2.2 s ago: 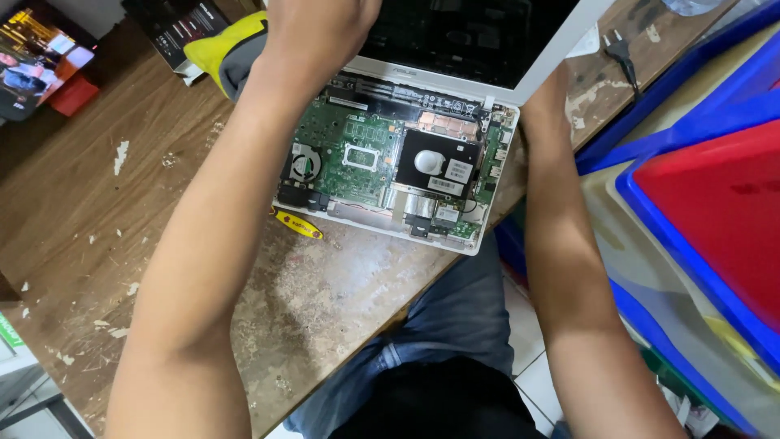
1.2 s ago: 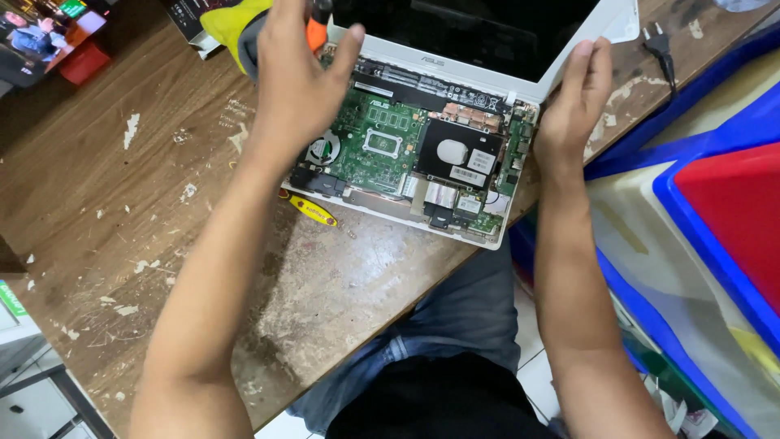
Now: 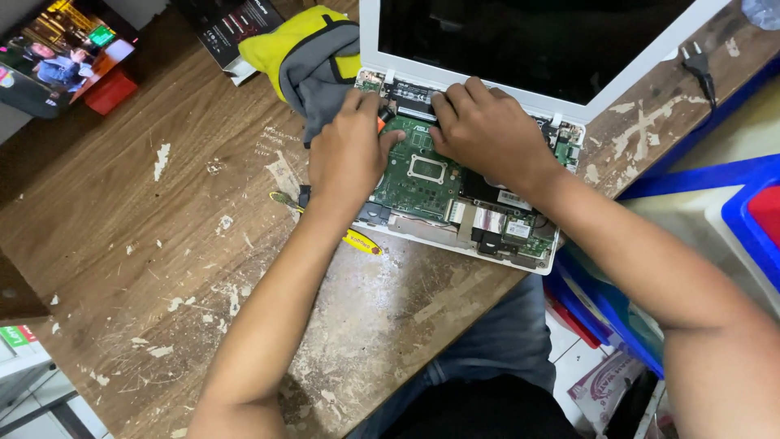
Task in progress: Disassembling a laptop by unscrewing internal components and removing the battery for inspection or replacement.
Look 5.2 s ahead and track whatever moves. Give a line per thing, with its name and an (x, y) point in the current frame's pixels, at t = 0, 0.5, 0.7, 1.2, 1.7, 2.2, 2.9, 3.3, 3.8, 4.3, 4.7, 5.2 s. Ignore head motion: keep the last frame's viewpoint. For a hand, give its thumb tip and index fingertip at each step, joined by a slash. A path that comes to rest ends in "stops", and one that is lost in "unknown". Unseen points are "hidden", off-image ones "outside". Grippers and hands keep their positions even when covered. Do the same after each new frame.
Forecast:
black laptop battery: (429, 101) (434, 104) (436, 101) (446, 104) (443, 95) (380, 156) (236, 288) (235, 329) (227, 322) (231, 314) (230, 311) (254, 307)
orange and black screwdriver: (381, 123) (384, 126) (386, 124) (384, 124) (385, 125) (297, 171) (133, 305) (188, 313) (232, 238) (234, 235) (239, 235) (244, 229)
left hand: (404, 134)/(379, 110) (401, 136)/(392, 109) (403, 133)/(392, 104) (404, 133)/(391, 102) (404, 132)/(391, 103) (330, 164)/(319, 134) (108, 280)/(118, 252) (166, 309)/(154, 295) (235, 301)/(156, 280) (254, 301)/(178, 274) (253, 295)/(183, 271) (258, 278)/(192, 250)
right hand: (431, 125)/(446, 102) (434, 131)/(447, 114) (435, 137)/(450, 106) (445, 107)/(462, 101) (446, 82)/(460, 90) (389, 137)/(400, 145) (225, 255)/(231, 266) (223, 293)/(224, 294) (241, 266)/(240, 263) (238, 259)/(240, 254) (243, 266)/(246, 260) (241, 251)/(240, 241)

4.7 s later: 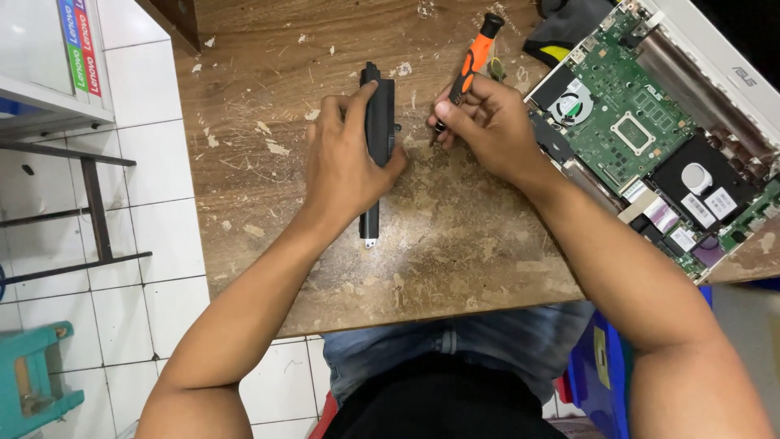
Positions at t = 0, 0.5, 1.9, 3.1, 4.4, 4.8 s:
black laptop battery: (378, 149) (397, 159) stops
orange and black screwdriver: (466, 76) (486, 67) (519, 61) (450, 140) (449, 152) (449, 152)
yellow and grey cloth: (567, 24) (567, 24) (567, 24) (567, 24) outside outside
left hand: (404, 148)/(369, 83) (417, 136)/(388, 70) (434, 136)/(428, 127) (417, 106)/(413, 105) (457, 67)/(455, 60) (520, 30)/(519, 27)
right hand: (438, 109)/(437, 107) (455, 92)/(455, 83) (489, 74)/(492, 55) (455, 163)/(452, 124) (581, 35)/(560, 19) (621, 43)/(612, 28)

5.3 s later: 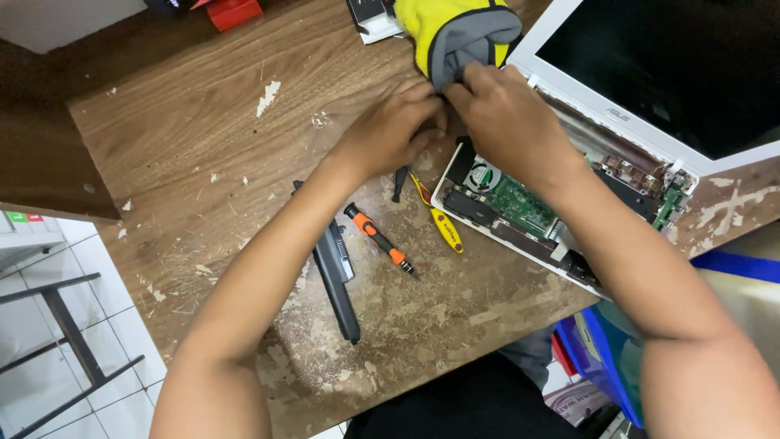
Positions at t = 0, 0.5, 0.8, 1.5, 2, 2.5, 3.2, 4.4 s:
yellow and grey cloth: (461, 37) (475, 38) (489, 33) (489, 40) stops
left hand: (436, 133)/(436, 131) (444, 129)/(445, 124) (460, 142)/(459, 115) (365, 132)/(365, 119) (279, 177)/(279, 171) (217, 195)/(232, 181) (262, 194)/(257, 181) (195, 219)/(203, 214)
right hand: (472, 103)/(461, 99) (476, 111)/(466, 113) (484, 111)/(459, 78) (465, 113)/(446, 97) (411, 149)/(393, 131) (362, 183)/(341, 166) (332, 231)/(329, 211) (337, 220)/(333, 209)

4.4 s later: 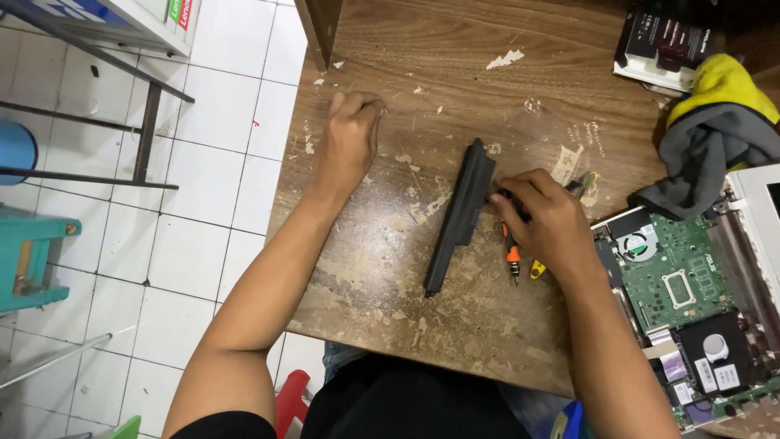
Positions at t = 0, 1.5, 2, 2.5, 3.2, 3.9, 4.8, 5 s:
left hand: (381, 114)/(386, 115) (389, 168)/(383, 152) (377, 133)/(364, 95) (367, 124)/(362, 113) (362, 119)/(361, 107) (364, 126)/(365, 117) (468, 178)/(464, 160) (491, 196)/(463, 148)
right hand: (494, 194)/(498, 184) (491, 198)/(495, 181) (491, 199)/(495, 180) (491, 196)/(495, 179) (491, 195)/(496, 178) (489, 194)/(492, 179) (491, 200)/(493, 187) (496, 212)/(510, 195)

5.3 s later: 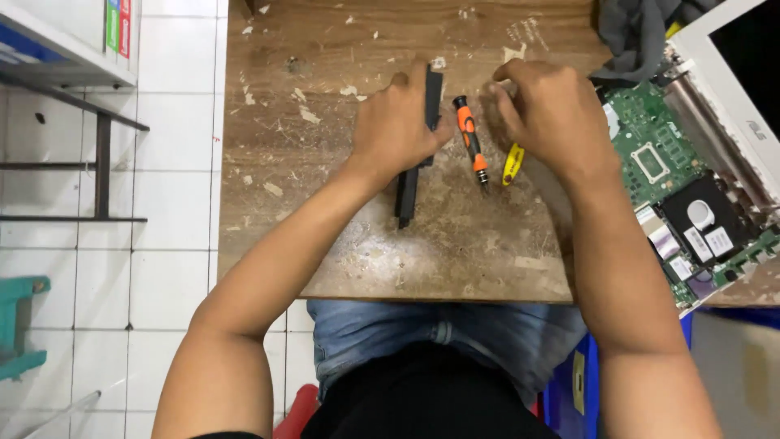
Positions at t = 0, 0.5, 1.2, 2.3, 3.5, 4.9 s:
black laptop battery: (420, 146) (411, 144) (391, 169) (390, 176) (406, 173) (404, 172)
yellow toothbrush: (518, 149) (513, 133) (485, 107) (486, 106) (517, 97) (508, 101)
left hand: (445, 116)/(422, 64) (435, 131)/(433, 62) (445, 134)/(451, 116) (437, 144)/(453, 130) (472, 145)/(477, 118) (463, 133)/(464, 122)
right hand: (497, 93)/(510, 84) (507, 130)/(520, 126) (474, 85)/(489, 117) (470, 89)/(478, 107) (499, 84)/(524, 101) (497, 81)/(525, 105)

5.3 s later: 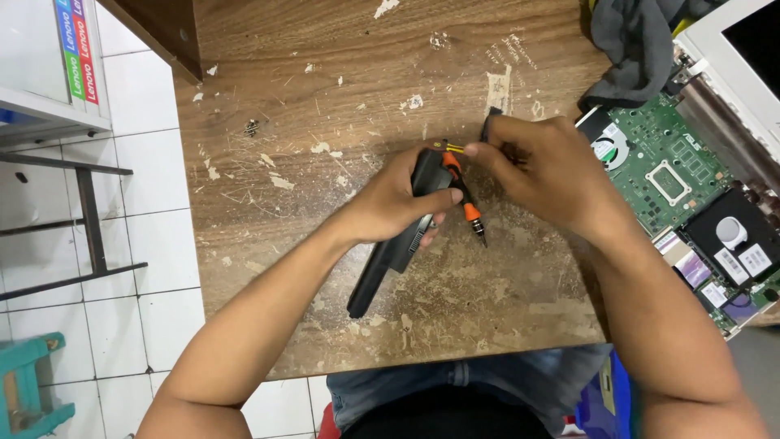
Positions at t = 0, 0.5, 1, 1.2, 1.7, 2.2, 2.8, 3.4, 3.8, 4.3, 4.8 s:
yellow toothbrush: (490, 154) (514, 120) (487, 149) (485, 157) (480, 161) (496, 163) (492, 165) (481, 167) (483, 167) (491, 174) (487, 142)
left hand: (456, 196)/(457, 167) (452, 197)/(451, 174) (453, 201)/(456, 177) (455, 200)/(459, 175) (454, 203)/(459, 173) (454, 206)/(460, 176) (455, 209)/(462, 180) (457, 208)/(461, 185) (456, 210)/(458, 184) stops
right hand: (470, 150)/(495, 170) (492, 117)/(525, 149) (473, 143)/(491, 165) (471, 147)/(487, 173) (465, 152)/(481, 182) (478, 152)/(497, 185) (468, 152)/(493, 190) (466, 153)/(483, 190) (467, 155)/(483, 192) (476, 158)/(494, 196) (462, 137)/(478, 159)

